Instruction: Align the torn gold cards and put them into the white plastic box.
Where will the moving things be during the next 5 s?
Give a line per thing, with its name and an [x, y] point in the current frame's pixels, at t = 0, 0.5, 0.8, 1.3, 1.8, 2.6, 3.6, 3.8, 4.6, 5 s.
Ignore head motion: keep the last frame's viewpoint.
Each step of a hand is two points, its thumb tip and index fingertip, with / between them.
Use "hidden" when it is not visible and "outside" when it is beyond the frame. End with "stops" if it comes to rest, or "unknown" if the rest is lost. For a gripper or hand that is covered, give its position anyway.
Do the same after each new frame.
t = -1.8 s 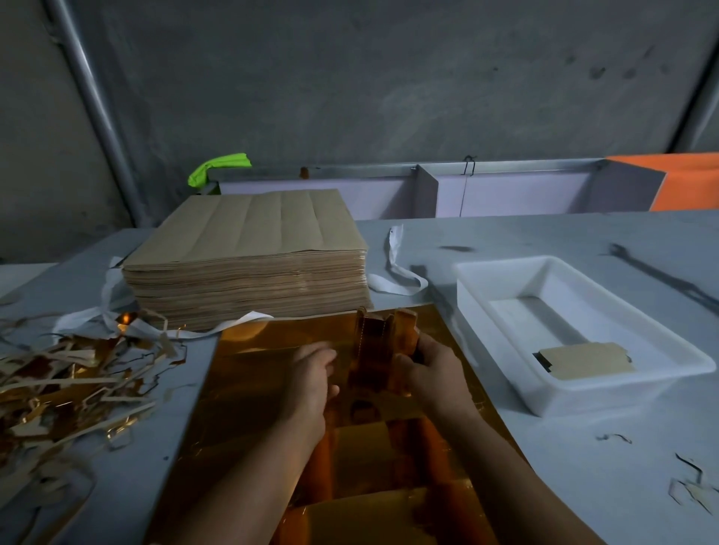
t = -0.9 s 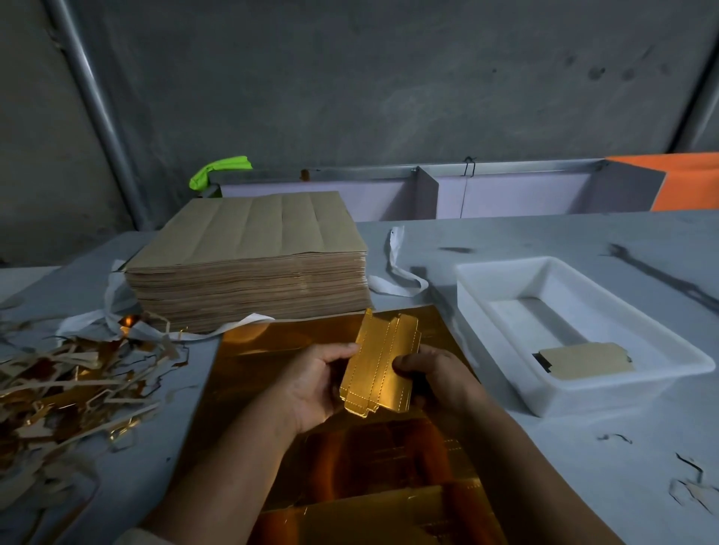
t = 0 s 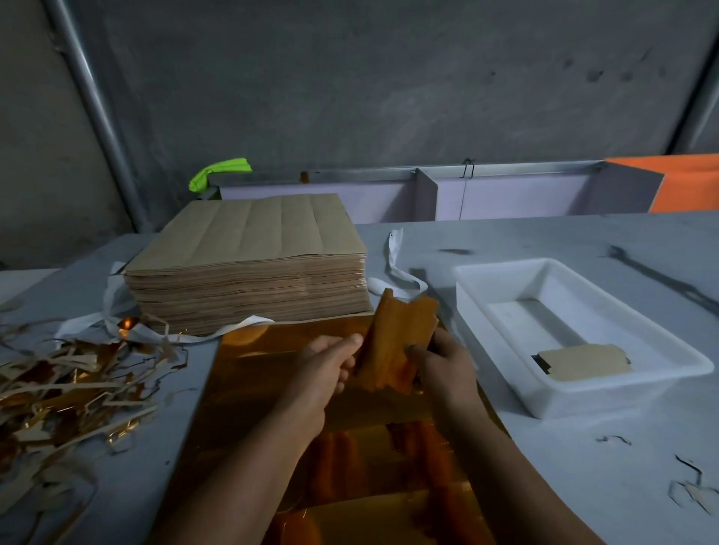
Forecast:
thin stack of gold die-cut cards: [395, 342] [373, 341] [371, 344] [392, 359] [399, 360] [400, 341] [385, 374] [397, 356] [393, 357] [394, 363]
left hand: [360, 337]/[356, 344] [373, 356]/[371, 342] [358, 359]/[353, 339] [373, 373]/[369, 343] [378, 378]/[364, 342] [405, 374]/[401, 365] [378, 371]/[376, 362] [391, 366]/[385, 366] [378, 377]/[375, 361] [378, 377]/[373, 360]
right hand: [408, 338]/[406, 330] [384, 382]/[385, 347] [385, 374]/[387, 343] [414, 341]/[412, 354] [415, 352]/[416, 355] [414, 345]/[414, 344] [396, 363]/[397, 368] [408, 353]/[408, 356] [431, 333]/[435, 316] [435, 336]/[434, 324]

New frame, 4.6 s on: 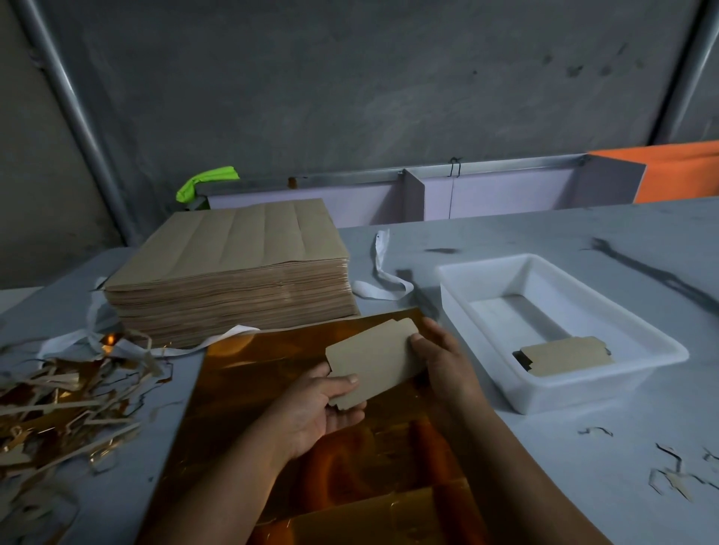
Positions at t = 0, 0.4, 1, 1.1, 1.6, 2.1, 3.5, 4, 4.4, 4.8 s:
thin stack of gold die-cut cards: [374, 361] [376, 366] [381, 369] [379, 369] [391, 353] [438, 322] [565, 353] [563, 360] [559, 363] [558, 365]
left hand: [360, 381]/[356, 366] [359, 382]/[355, 364] [357, 371]/[357, 365] [355, 369]/[351, 364] [364, 360]/[366, 347] [412, 329]/[415, 315] [536, 349]/[535, 350] [552, 363]/[530, 359] [554, 374]/[525, 359] [551, 367]/[533, 362]
right hand: [411, 335]/[415, 318] [415, 337]/[415, 326] [420, 345]/[419, 331] [419, 346]/[418, 332] [435, 329]/[432, 316] [484, 300]/[485, 285] [602, 325]/[602, 321] [588, 337]/[592, 336] [580, 341]/[584, 336] [559, 345]/[572, 345]

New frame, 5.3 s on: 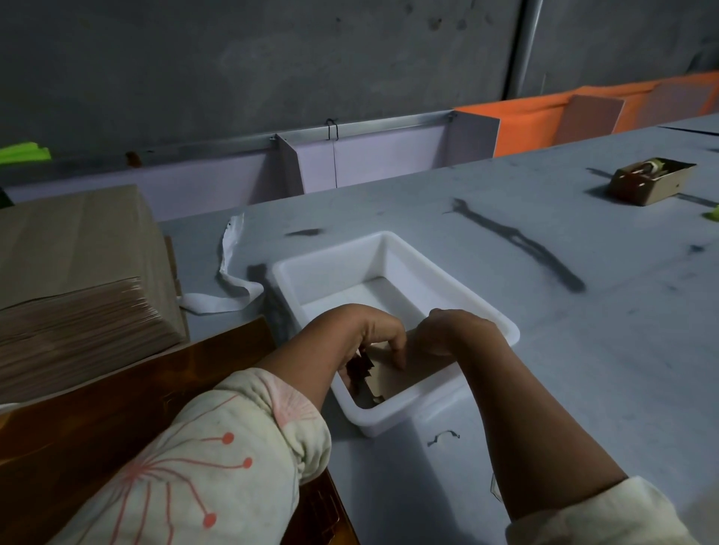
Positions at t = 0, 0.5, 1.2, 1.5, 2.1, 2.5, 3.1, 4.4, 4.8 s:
thin stack of gold die-cut cards: [409, 366] [407, 366] [405, 344] [397, 344] [408, 351] [408, 346] [410, 345] [393, 295] [396, 314]
thick stack of gold die-cut cards: hidden hidden hidden [403, 316] [416, 320] [418, 316] [415, 318] hidden [400, 277]
left hand: [402, 370]/[378, 365] [403, 362]/[383, 359] [391, 350]/[389, 339] [385, 356]/[382, 321] [408, 360]/[399, 315] [405, 361]/[396, 317] [407, 362]/[395, 314] [409, 286]/[403, 268] [402, 334]/[401, 295]
right hand: [404, 343]/[426, 334] [409, 340]/[428, 333] [423, 301]/[434, 301] [436, 332]/[417, 282] [428, 338]/[410, 299] [436, 264]/[424, 288] [428, 262]/[418, 286] [422, 287]/[397, 277] [416, 330]/[406, 292]

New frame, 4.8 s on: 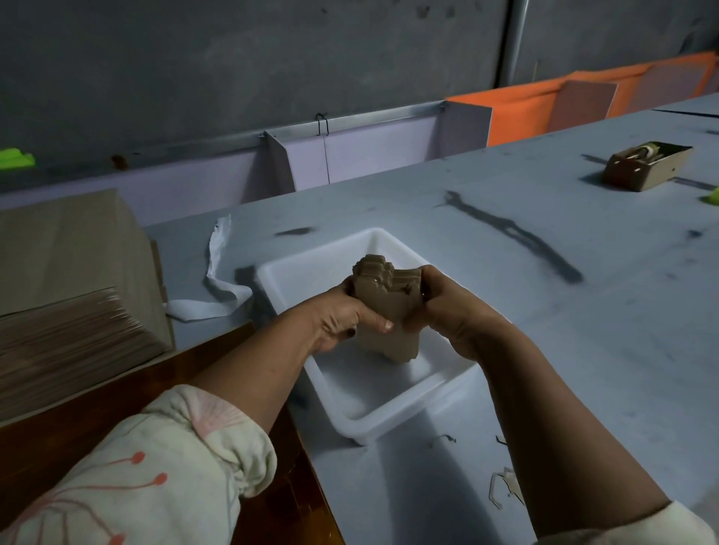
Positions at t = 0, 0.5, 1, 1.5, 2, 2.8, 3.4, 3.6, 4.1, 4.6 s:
thick stack of gold die-cut cards: [389, 278] [387, 280] [385, 277] [418, 286] [401, 288] [402, 314] [407, 308] [416, 310] [418, 312] [425, 293]
left hand: [393, 336]/[392, 294] [386, 340]/[396, 313] [386, 339]/[395, 315] [393, 307]/[389, 286] [385, 255]/[400, 290] [366, 293]/[382, 296] [370, 296]/[389, 294] [387, 272]/[397, 288] [381, 329]/[388, 309] [380, 307]/[372, 296]
right hand: [408, 332]/[396, 292] [404, 334]/[394, 293] [401, 334]/[390, 290] [394, 301]/[398, 276] [380, 306]/[408, 293] [372, 318]/[395, 301] [389, 301]/[406, 303] [400, 292]/[416, 303] [404, 286]/[414, 300] [424, 269]/[421, 281]

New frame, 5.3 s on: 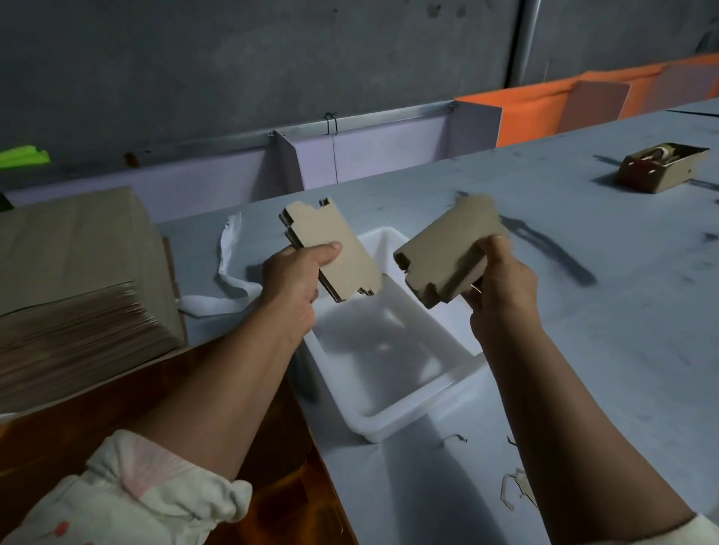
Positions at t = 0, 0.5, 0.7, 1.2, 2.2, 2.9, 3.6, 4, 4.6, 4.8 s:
thin stack of gold die-cut cards: [331, 251] [351, 252] [351, 249] [362, 252] [395, 284] [402, 312] [403, 323] [403, 350] [408, 374] [408, 377]
thick stack of gold die-cut cards: [448, 252] [433, 236] [420, 240] [422, 238] [394, 254] [401, 280] [397, 298] [397, 337] [404, 363] [404, 368]
left hand: [338, 249]/[328, 247] [374, 259]/[360, 253] [388, 274]/[377, 258] [401, 277]/[399, 252] [382, 277]/[384, 271] [388, 300]/[383, 286] [402, 299]/[392, 300] [401, 308]/[387, 310] [410, 349]/[401, 346] [409, 358]/[398, 351]
right hand: [475, 246]/[472, 252] [453, 239]/[442, 231] [440, 245]/[426, 239] [438, 249]/[425, 243] [423, 254]/[414, 265] [429, 269]/[432, 269] [423, 278]/[432, 282] [410, 309]/[417, 305] [412, 321]/[423, 326] [408, 326]/[434, 312]

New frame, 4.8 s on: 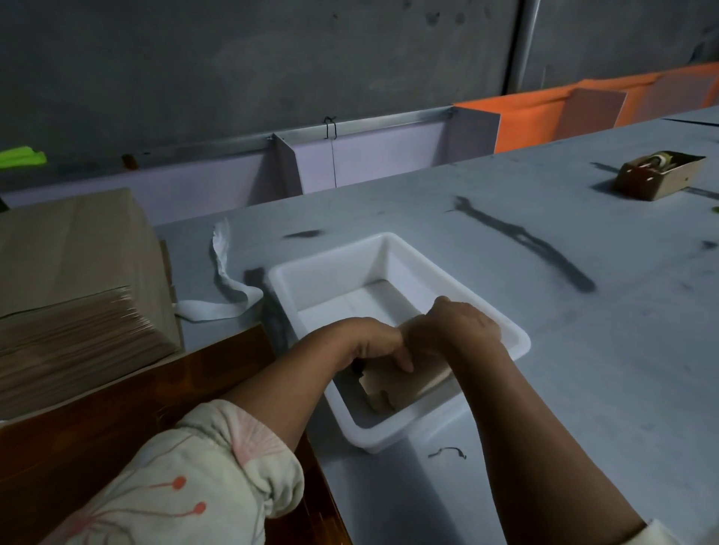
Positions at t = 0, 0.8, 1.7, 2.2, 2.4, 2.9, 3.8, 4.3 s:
thick stack of gold die-cut cards: [404, 375] [401, 383] [401, 390] stops
left hand: [410, 365]/[398, 357] [414, 357]/[402, 364] [421, 369]/[388, 379] [424, 375]/[399, 380] [424, 380]/[399, 384] [427, 372]/[391, 371] [415, 366]/[385, 360] [406, 373]/[383, 369]
right hand: [408, 332]/[434, 319] [421, 316]/[424, 325] [407, 321]/[425, 336] [406, 322]/[424, 345] [404, 329]/[412, 332] [405, 309]/[424, 328] [399, 320]/[419, 337] [389, 316]/[406, 324]

